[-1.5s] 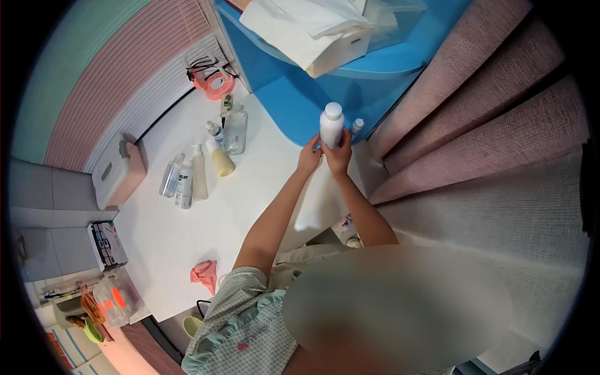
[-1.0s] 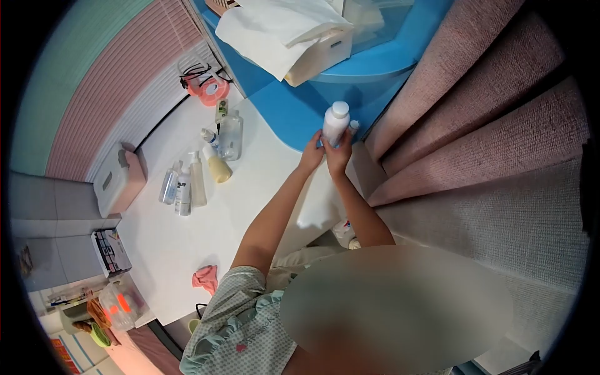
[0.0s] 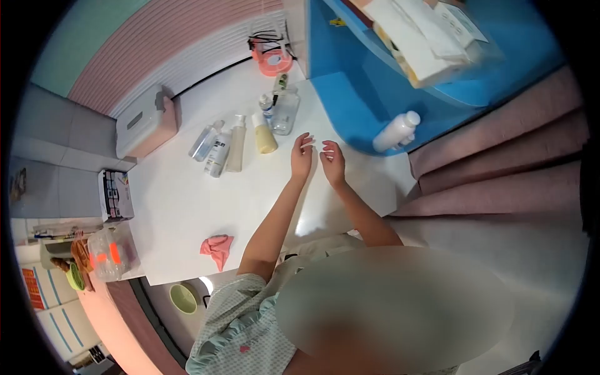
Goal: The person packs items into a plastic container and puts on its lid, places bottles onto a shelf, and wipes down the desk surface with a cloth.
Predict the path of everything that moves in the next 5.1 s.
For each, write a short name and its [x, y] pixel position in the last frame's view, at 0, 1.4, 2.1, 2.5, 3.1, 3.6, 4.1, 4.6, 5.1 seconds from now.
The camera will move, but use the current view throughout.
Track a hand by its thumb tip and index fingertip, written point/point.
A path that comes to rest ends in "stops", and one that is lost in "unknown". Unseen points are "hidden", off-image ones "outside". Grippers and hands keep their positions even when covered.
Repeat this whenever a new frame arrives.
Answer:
wide clear bottle: [285, 112] [302, 116] [356, 128] [364, 130] [371, 125] stops
yellow bottle with white cap: [263, 134] [263, 134] [263, 134] [263, 134] [263, 134] [263, 134] [261, 133] [271, 135] [325, 125]
left hand: [310, 147]/[307, 132] [309, 144]/[289, 122] [346, 143]/[343, 125] [352, 144]/[351, 123] [358, 146]/[351, 126] [291, 145]/[279, 129] [269, 148]/[256, 146] [282, 153]/[270, 143] [324, 143]/[317, 125]
right hand: [320, 152]/[324, 142] [297, 124]/[300, 123] [344, 137]/[366, 124] [356, 141]/[373, 130] [357, 151]/[368, 142] [296, 152]/[296, 143] [260, 140]/[266, 136] [269, 146]/[275, 145] [321, 139]/[331, 124]

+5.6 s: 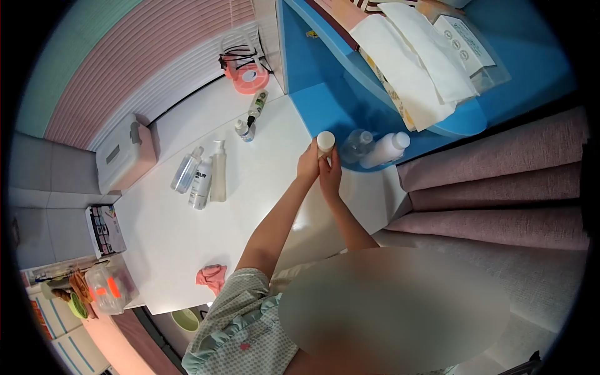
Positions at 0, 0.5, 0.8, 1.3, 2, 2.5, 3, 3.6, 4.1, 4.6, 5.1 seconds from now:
small bottle with blue label and white top: [244, 130] [244, 130] [244, 130] [244, 130] [250, 131] [300, 119] [319, 122] [326, 123] [333, 120] stops
left hand: [323, 151]/[319, 138] [327, 151]/[325, 133] [319, 160]/[316, 141] [260, 159]/[248, 142] [249, 147]/[240, 131] [294, 137]/[291, 116] [313, 132]/[315, 114] [320, 136]/[320, 118] [321, 136]/[323, 118] [275, 144]/[270, 129] [257, 141]/[251, 131]
right hand: [321, 156]/[334, 143] [326, 158]/[331, 147] [320, 163]/[326, 151] [266, 160]/[266, 143] [245, 129]/[247, 121] [298, 115]/[303, 107] [321, 116]/[325, 110] [326, 116]/[329, 110] [333, 110]/[336, 103] [277, 130]/[271, 124] [252, 123]/[246, 116]

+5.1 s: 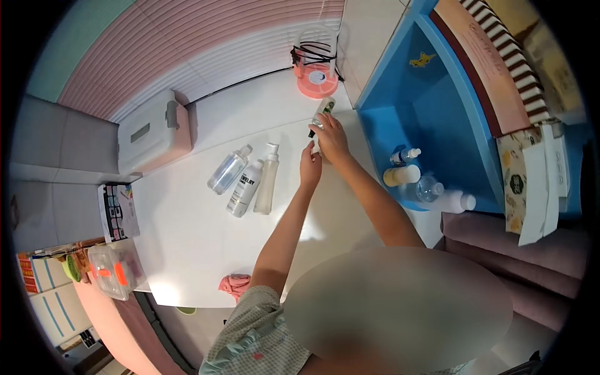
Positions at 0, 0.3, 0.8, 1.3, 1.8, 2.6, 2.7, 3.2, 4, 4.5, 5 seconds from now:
green-labelled bottle with black cap: [322, 113] [321, 115] [331, 125] [368, 147] [388, 160] [391, 160] stops
frosted pump bottle: [266, 181] [266, 181] [266, 181] [266, 181] [266, 181] [266, 181] [266, 181] [266, 181] [270, 181] [312, 158] [377, 129]
left hand: [316, 154]/[310, 141] [316, 150]/[311, 139] [330, 151]/[321, 132] [358, 167]/[359, 142] [378, 171]/[383, 150] [374, 174]/[378, 158] [367, 176]/[370, 162] [293, 197]/[284, 179] [279, 208]/[261, 192] [320, 191]/[306, 173] [368, 152]/[363, 132]
right hand: [318, 136]/[313, 126] [317, 129]/[313, 125] [331, 129]/[331, 120] [372, 147]/[379, 138] [395, 160]/[397, 152] [395, 161]/[394, 150] [381, 167]/[379, 157] [300, 193]/[297, 183] [266, 174]/[279, 181] [308, 156]/[322, 160] [378, 131]/[389, 127]

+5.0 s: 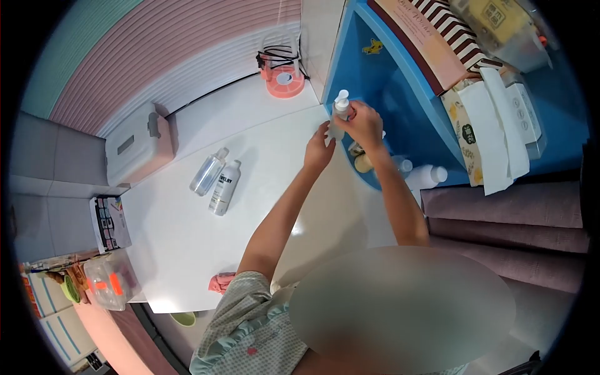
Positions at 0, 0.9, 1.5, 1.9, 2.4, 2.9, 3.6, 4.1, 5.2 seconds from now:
frosted pump bottle: [338, 116] [346, 92] stops
white bottle with black lettering: [225, 187] [225, 187] [225, 187] [225, 187] [226, 183] [244, 179] [313, 141] [348, 117] [350, 110]
left hand: [334, 140]/[327, 122] [344, 116]/[335, 100] [318, 149]/[307, 128] [258, 192]/[248, 174] [228, 202]/[211, 189] [247, 197]/[232, 185] [319, 160]/[305, 139] [341, 131]/[336, 116] [327, 142]/[321, 124]
right hand: [338, 117]/[348, 113] [340, 93]/[350, 86] [330, 127]/[332, 117] [277, 183]/[276, 174] [233, 188]/[234, 189] [251, 158]/[247, 159] [311, 130]/[317, 120] [350, 108]/[356, 101] [338, 120]/[340, 100]

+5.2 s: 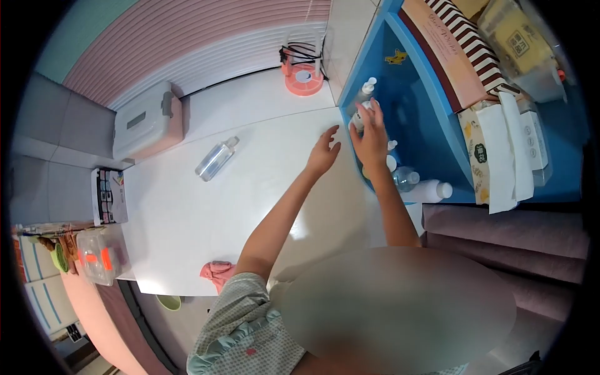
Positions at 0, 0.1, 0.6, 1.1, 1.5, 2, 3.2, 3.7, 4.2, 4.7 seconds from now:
slim clear bluish bottle: [216, 159] [216, 159] [216, 157] [225, 154] [246, 157] [325, 141] [372, 137] stops
left hand: [339, 144]/[336, 126] [324, 149]/[320, 130] [226, 173]/[214, 154] [219, 173]/[208, 157] [246, 174]/[233, 155] [321, 158]/[314, 138] [363, 149]/[358, 133] [345, 197]/[343, 182] [258, 269]/[251, 260] [212, 282]/[204, 273]
right hand: [353, 123]/[359, 105] [337, 137]/[340, 116] [256, 182]/[254, 165] [232, 154]/[236, 152] [244, 144]/[250, 146] [323, 137]/[335, 134] [382, 129]/[389, 119] [351, 189]/[352, 180] [274, 261]/[268, 254] [226, 271]/[223, 264]

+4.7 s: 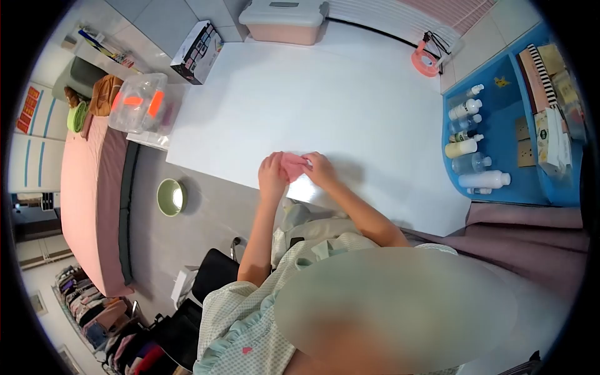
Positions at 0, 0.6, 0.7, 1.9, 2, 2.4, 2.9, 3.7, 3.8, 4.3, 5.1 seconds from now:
pink cloth: [292, 166] [305, 150] [308, 150] [325, 151] [325, 148] [331, 112] [346, 54] [386, 52] [375, 52] [391, 74] [392, 84]
left hand: [282, 168]/[283, 153] [290, 163]/[295, 151] [289, 156]/[293, 146] [317, 155]/[323, 137] [320, 150]/[324, 133] [329, 113]/[330, 98] [342, 54]/[340, 43] [386, 49]/[387, 41] [372, 52]/[375, 42] [389, 76]/[390, 65] [391, 85]/[394, 75]
right hand: [304, 165]/[304, 158] [317, 129]/[316, 131] [329, 128]/[327, 129] [325, 167]/[328, 154] [322, 159]/[325, 145] [331, 117]/[334, 104] [348, 53]/[348, 44] [386, 53]/[391, 45] [374, 53]/[379, 45] [393, 77]/[395, 67] [392, 85]/[398, 76]

